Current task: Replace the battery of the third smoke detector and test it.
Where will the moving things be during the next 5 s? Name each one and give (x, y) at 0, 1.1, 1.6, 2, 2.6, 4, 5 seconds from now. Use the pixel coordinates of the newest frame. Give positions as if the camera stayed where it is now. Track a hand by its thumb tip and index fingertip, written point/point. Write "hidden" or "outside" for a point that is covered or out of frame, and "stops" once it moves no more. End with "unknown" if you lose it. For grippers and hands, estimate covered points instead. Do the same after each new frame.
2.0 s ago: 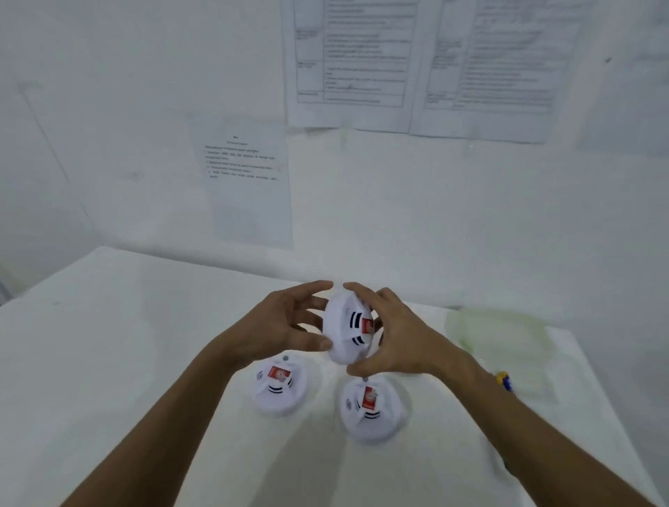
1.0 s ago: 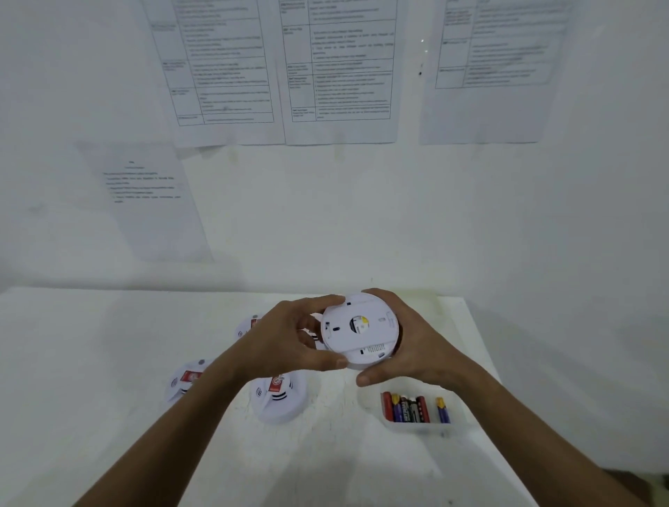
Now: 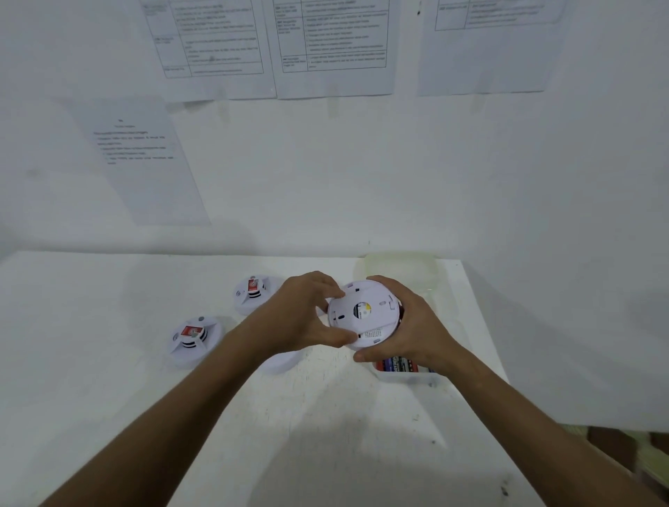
white round smoke detector: (365, 313) (409, 336) (398, 333) (397, 328) (393, 327) (452, 296) (466, 291)
white detector cover plate: (363, 309) (335, 387) stops
dark blue AA battery: hidden (389, 336) (375, 333) (375, 328) (368, 331) (417, 270) hidden
black AA battery: hidden (398, 335) (385, 333) (385, 328) (379, 329) (438, 294) (453, 289)
left hand: (356, 335)/(347, 296) (333, 415)/(315, 395) (377, 339)/(379, 312) (379, 347)/(379, 309) (375, 345)/(369, 318) (413, 264)/(412, 268) (443, 285)/(448, 271)
right hand: (353, 354)/(359, 285) (408, 383)/(404, 314) (392, 378)/(392, 306) (388, 373)/(391, 301) (382, 363)/(386, 299) (439, 328)/(446, 274) (453, 326)/(462, 269)

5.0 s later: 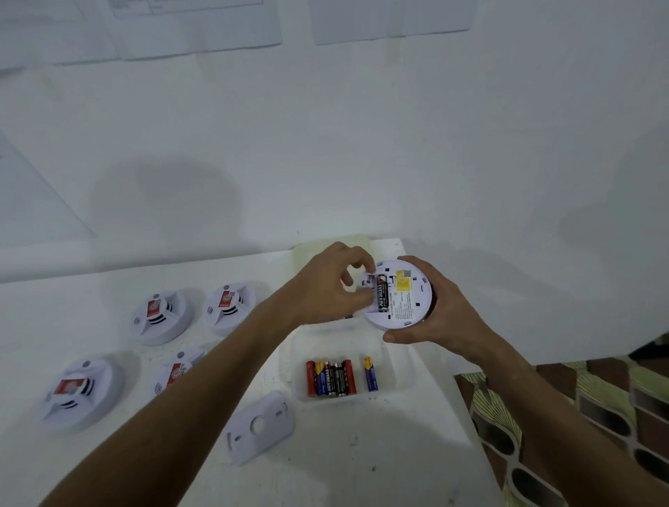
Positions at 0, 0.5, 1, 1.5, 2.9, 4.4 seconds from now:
white round smoke detector: (397, 294) (388, 299) (388, 296) (413, 306) (447, 357) (401, 355)
black AA battery: (383, 293) (374, 299) (372, 298) (353, 305) hidden hidden
blue and yellow AA battery: (370, 373) (370, 373) (370, 373) (370, 373) (379, 352) (385, 353)
left hand: (371, 291)/(375, 271) (371, 312)/(372, 279) (376, 282)/(365, 276) (360, 292)/(352, 285) (388, 339)/(377, 333) (381, 350)/(385, 333)
right hand: (386, 338)/(391, 267) (379, 342)/(383, 271) (379, 336)/(380, 270) (404, 348)/(412, 280) (434, 406)/(444, 327) (392, 401)/(394, 323)

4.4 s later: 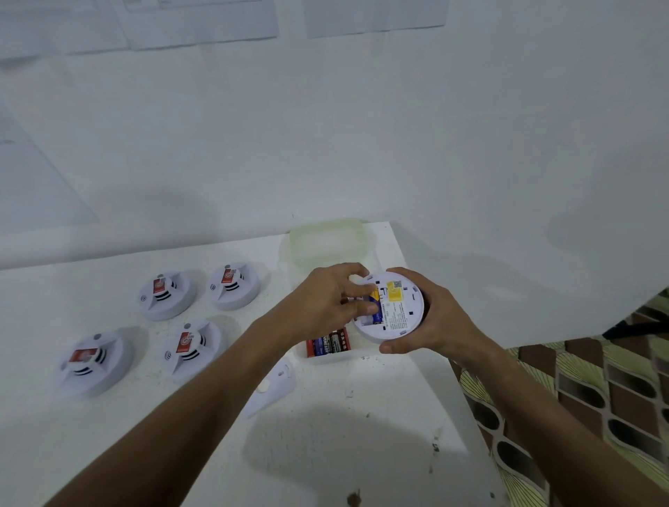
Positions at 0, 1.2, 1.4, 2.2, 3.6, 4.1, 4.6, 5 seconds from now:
white round smoke detector: (389, 305) (388, 293) (388, 294) (409, 307) (352, 299) (328, 308) (325, 316) (326, 325)
blue and yellow AA battery: (375, 305) (376, 294) (376, 296) (399, 305) (338, 301) (315, 311) (310, 319) (311, 328)
red AA battery: (344, 340) (344, 340) (344, 340) (344, 340) (326, 298) (304, 309) (302, 319) (304, 328)
left hand: (372, 304)/(375, 292) (372, 280)/(367, 269) (371, 285)/(370, 273) (352, 326)/(339, 309) (328, 316)/(331, 306) (316, 323)/(299, 285) (271, 338)/(257, 316) (272, 407)/(247, 370)
right hand: (382, 343)/(383, 279) (381, 332)/(385, 261) (382, 332)/(384, 261) (405, 347)/(406, 279) (348, 343)/(347, 275) (329, 355)/(324, 283) (323, 362)/(318, 289) (327, 373)/(315, 300)

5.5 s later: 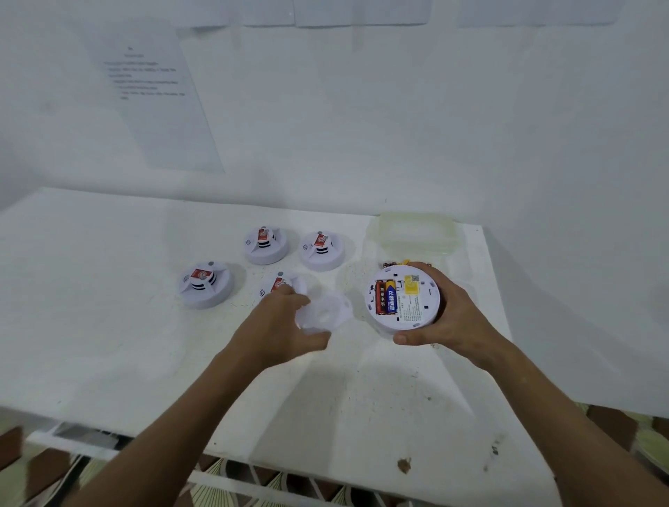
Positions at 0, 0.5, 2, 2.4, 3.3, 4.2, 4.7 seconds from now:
white round smoke detector: (403, 298) (379, 296) (378, 300) (378, 292) (364, 291) (377, 300) (299, 279)
white detector cover plate: (323, 313) (373, 288) (375, 297) (377, 287) hidden hidden hidden
left hand: (330, 337)/(305, 325) (379, 312)/(370, 263) (370, 322)/(376, 270) (361, 318)/(371, 258) (340, 321)/(340, 258) (375, 338)/(374, 265) (286, 313)/(302, 248)
right hand: (396, 341)/(397, 273) (375, 342)/(376, 268) (372, 347)/(372, 269) (376, 336)/(374, 263) (356, 333)/(363, 260) (383, 349)/(377, 263) (302, 324)/(308, 246)

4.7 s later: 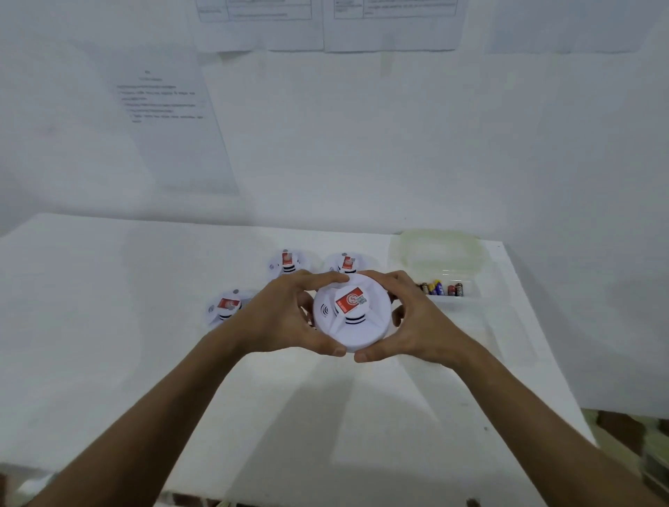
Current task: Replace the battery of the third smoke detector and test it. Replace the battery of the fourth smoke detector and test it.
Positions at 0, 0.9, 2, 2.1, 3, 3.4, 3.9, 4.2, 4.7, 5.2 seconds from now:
white round smoke detector: (352, 310) (245, 256) (232, 249) (234, 248) (223, 238) (215, 245) (212, 259) (214, 263) stops
left hand: (346, 349)/(352, 277) (227, 288)/(237, 221) (224, 275)/(228, 227) (225, 275)/(231, 226) (216, 262)/(219, 218) (210, 266)/(212, 231) (205, 276)/(210, 255) (209, 283)/(210, 263) (230, 255)/(228, 222) (278, 286)/(279, 266)
right hand: (359, 359)/(356, 274) (245, 296)/(253, 231) (235, 280)/(246, 226) (236, 279)/(244, 225) (228, 267)/(237, 218) (219, 270)/(227, 231) (214, 281)/(227, 251) (216, 284)/(228, 255) (245, 260)/(260, 221) (289, 289)/(311, 248)

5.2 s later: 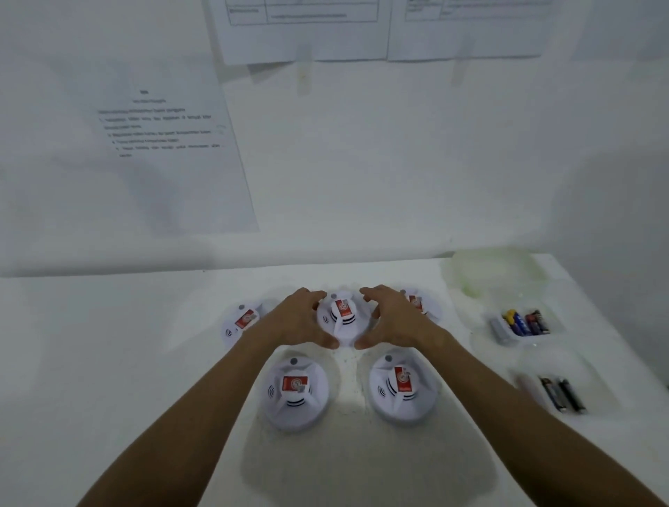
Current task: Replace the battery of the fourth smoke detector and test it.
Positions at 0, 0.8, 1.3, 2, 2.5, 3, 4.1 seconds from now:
white round smoke detector: (343, 315) (406, 299) (462, 319) (491, 335) (508, 340) (565, 368) (572, 353)
white detector cover plate: hidden hidden (484, 317) (520, 339) (529, 348) (485, 438) (486, 441)
blue and yellow AA battery: hidden hidden hidden hidden hidden (583, 380) (621, 371)
left hand: (340, 346)/(331, 317) (410, 326)/(401, 259) (501, 371)/(471, 292) (549, 381)/(516, 326) (561, 397)/(509, 343) (506, 482)/(465, 448) (635, 402)/(623, 349)
right hand: (352, 346)/(361, 289) (420, 350)/(413, 263) (507, 382)/(489, 292) (534, 399)/(522, 309) (546, 403)/(545, 321) (622, 452)/(594, 353) (646, 431)/(617, 331)

